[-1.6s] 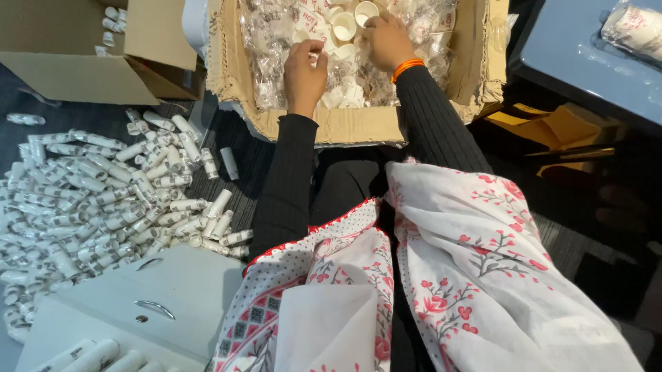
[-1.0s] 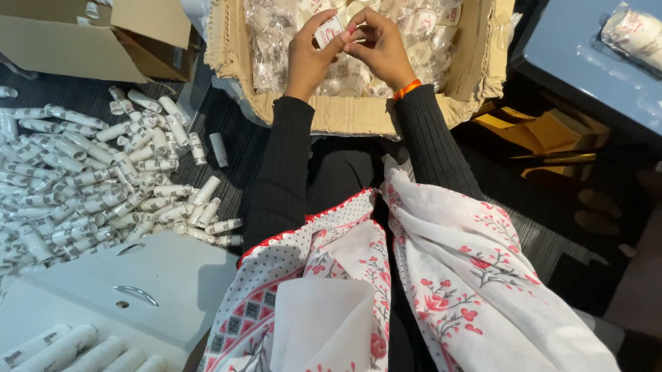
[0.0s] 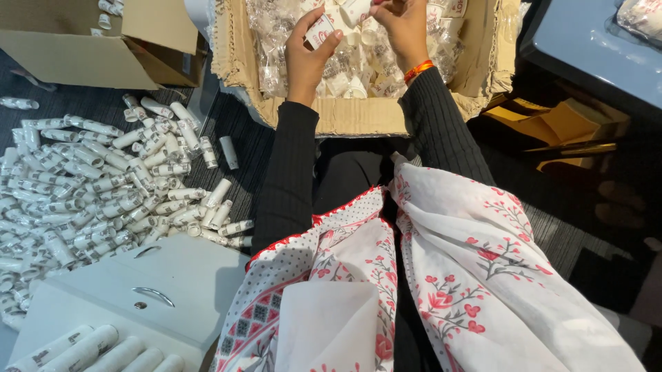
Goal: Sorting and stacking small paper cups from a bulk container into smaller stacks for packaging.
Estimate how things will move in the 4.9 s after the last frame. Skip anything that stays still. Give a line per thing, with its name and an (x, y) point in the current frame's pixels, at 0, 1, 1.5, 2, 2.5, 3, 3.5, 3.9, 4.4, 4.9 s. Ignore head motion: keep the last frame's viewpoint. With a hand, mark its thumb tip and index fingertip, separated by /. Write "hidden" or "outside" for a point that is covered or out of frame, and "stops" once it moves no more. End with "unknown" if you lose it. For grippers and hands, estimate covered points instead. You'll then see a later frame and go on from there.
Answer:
stack of white paper cups: (320, 32) (331, 50) (330, 52) (329, 46) (326, 47) (323, 45) (327, 46) stops
small white paper cup: hidden outside outside outside (363, 7) (341, 37) hidden hidden hidden hidden
left hand: (339, 35)/(323, 9) (349, 52)/(341, 41) (349, 53)/(341, 42) (346, 50)/(337, 32) (346, 51)/(335, 28) (343, 48)/(329, 24) (346, 47)/(338, 26) (345, 54)/(337, 36) (348, 47)/(336, 22) (347, 48)/(342, 27)
right hand: (375, 6)/outside (351, 62)/(345, 53) (351, 63)/(344, 54) (374, 29)/(362, 10) (378, 12)/(376, 9) (354, 41)/(353, 26) (351, 47)/(349, 40) (364, 55)/(352, 43) (364, 28)/(361, 27) (350, 61)/(346, 58)

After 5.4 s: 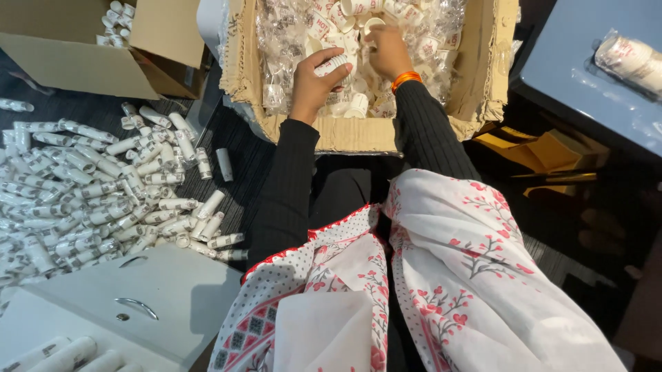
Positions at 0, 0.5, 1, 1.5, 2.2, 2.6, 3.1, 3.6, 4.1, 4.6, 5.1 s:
few nested paper cups: (373, 28) (365, 41) (380, 33) (375, 29) hidden hidden hidden hidden hidden hidden hidden
small white paper cup: hidden hidden hidden hidden (365, 29) (365, 32) (366, 41) (357, 44) (360, 43) hidden hidden
right hand: (374, 47)/(365, 36) (377, 40)/(379, 32) (397, 25)/(395, 16) (407, 18)/(406, 12) (353, 60)/(350, 58) (366, 72)/(362, 62) (381, 45)/(382, 47) (370, 48)/(373, 48) (370, 47)/(375, 27) (355, 63)/(353, 44) (381, 37)/(388, 34)

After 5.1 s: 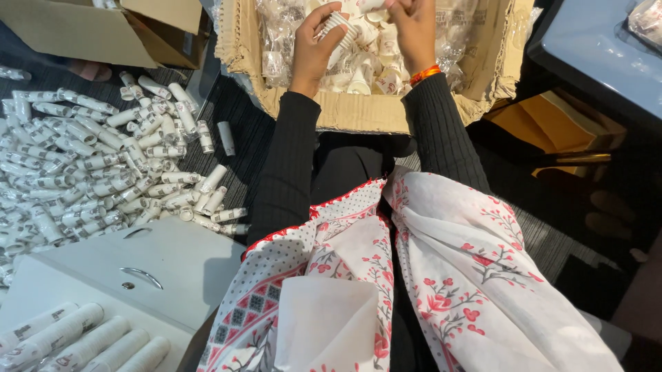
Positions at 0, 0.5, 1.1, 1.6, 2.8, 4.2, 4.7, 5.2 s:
stack of white paper cups: (337, 29) (342, 41) (343, 31) (341, 48) (341, 43) (335, 29) (341, 26) (349, 18)
left hand: (344, 29)/(340, 6) (360, 38)/(344, 6) (360, 26)/(354, 10) (346, 22)/(347, 8) (340, 14)/(351, 9) (330, 3)/(337, 4) (333, 11)/outside (339, 13)/(343, 3)
right hand: outside (361, 44)/(357, 37) outside (375, 12)/(375, 13) unknown

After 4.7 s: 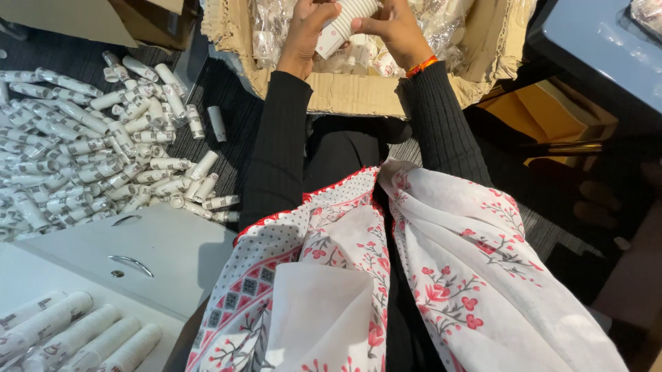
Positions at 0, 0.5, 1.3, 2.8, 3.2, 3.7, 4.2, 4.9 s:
stack of white paper cups: (343, 23) (352, 15) (353, 16) (340, 18) (338, 23) (338, 34) (342, 30) (350, 37)
left hand: (336, 8)/outside (342, 10)/outside (347, 23)/(343, 2) (346, 5)/outside outside outside outside (359, 26)/(354, 1)
right hand: (356, 24)/outside (357, 26)/outside (357, 32)/outside outside outside outside outside (377, 16)/outside

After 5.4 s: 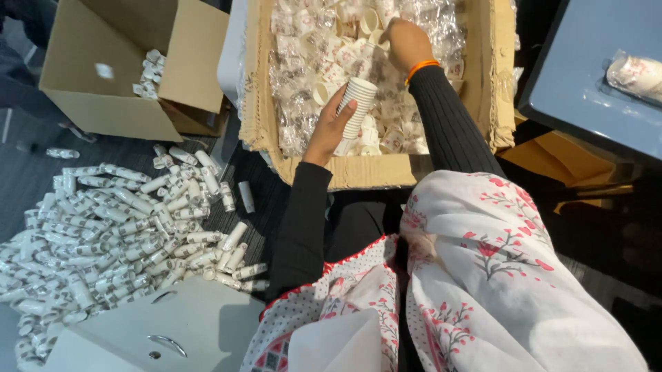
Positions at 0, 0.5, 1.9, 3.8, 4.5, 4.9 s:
stack of white paper cups: (353, 114) (345, 111) (343, 105) hidden (437, 86) (442, 90)
left hand: (356, 101)/(353, 81) (338, 92)/(351, 80) (340, 89)/(349, 76) (380, 77)/(387, 71) (398, 48)/(410, 56) (346, 23)/(336, 18)
right hand: (395, 37)/(383, 34) (392, 45)/(392, 46) (369, 49)/(371, 47) unknown

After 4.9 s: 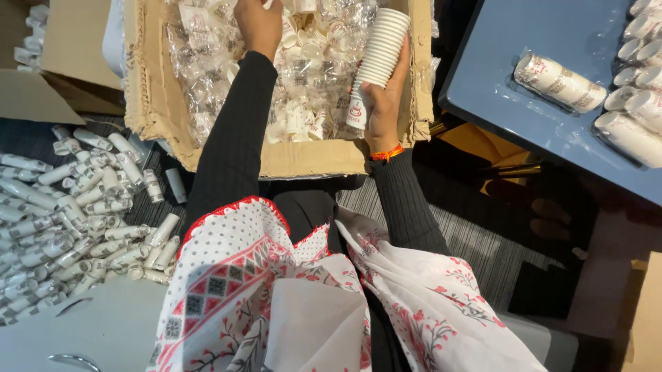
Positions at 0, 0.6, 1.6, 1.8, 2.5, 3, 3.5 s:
stack of white paper cups: (375, 68) (371, 76) (354, 82) (355, 85) (344, 94) (331, 95) (321, 70)
clear plastic sleeve: hidden (204, 54) (193, 55) (184, 55) (293, 75) (263, 70) (296, 76)
left hand: outside (211, 54)/(199, 44) (182, 47)/(181, 39) (169, 33)/(171, 41) (297, 69)/(288, 67) (272, 66)/(264, 58) (303, 86)/(301, 59)
right hand: (369, 88)/(409, 36) (365, 76)/(366, 46) (354, 92)/(339, 74) (357, 93)/(341, 71) (342, 111)/(327, 80) (329, 110)/(312, 74) (343, 61)/(355, 37)

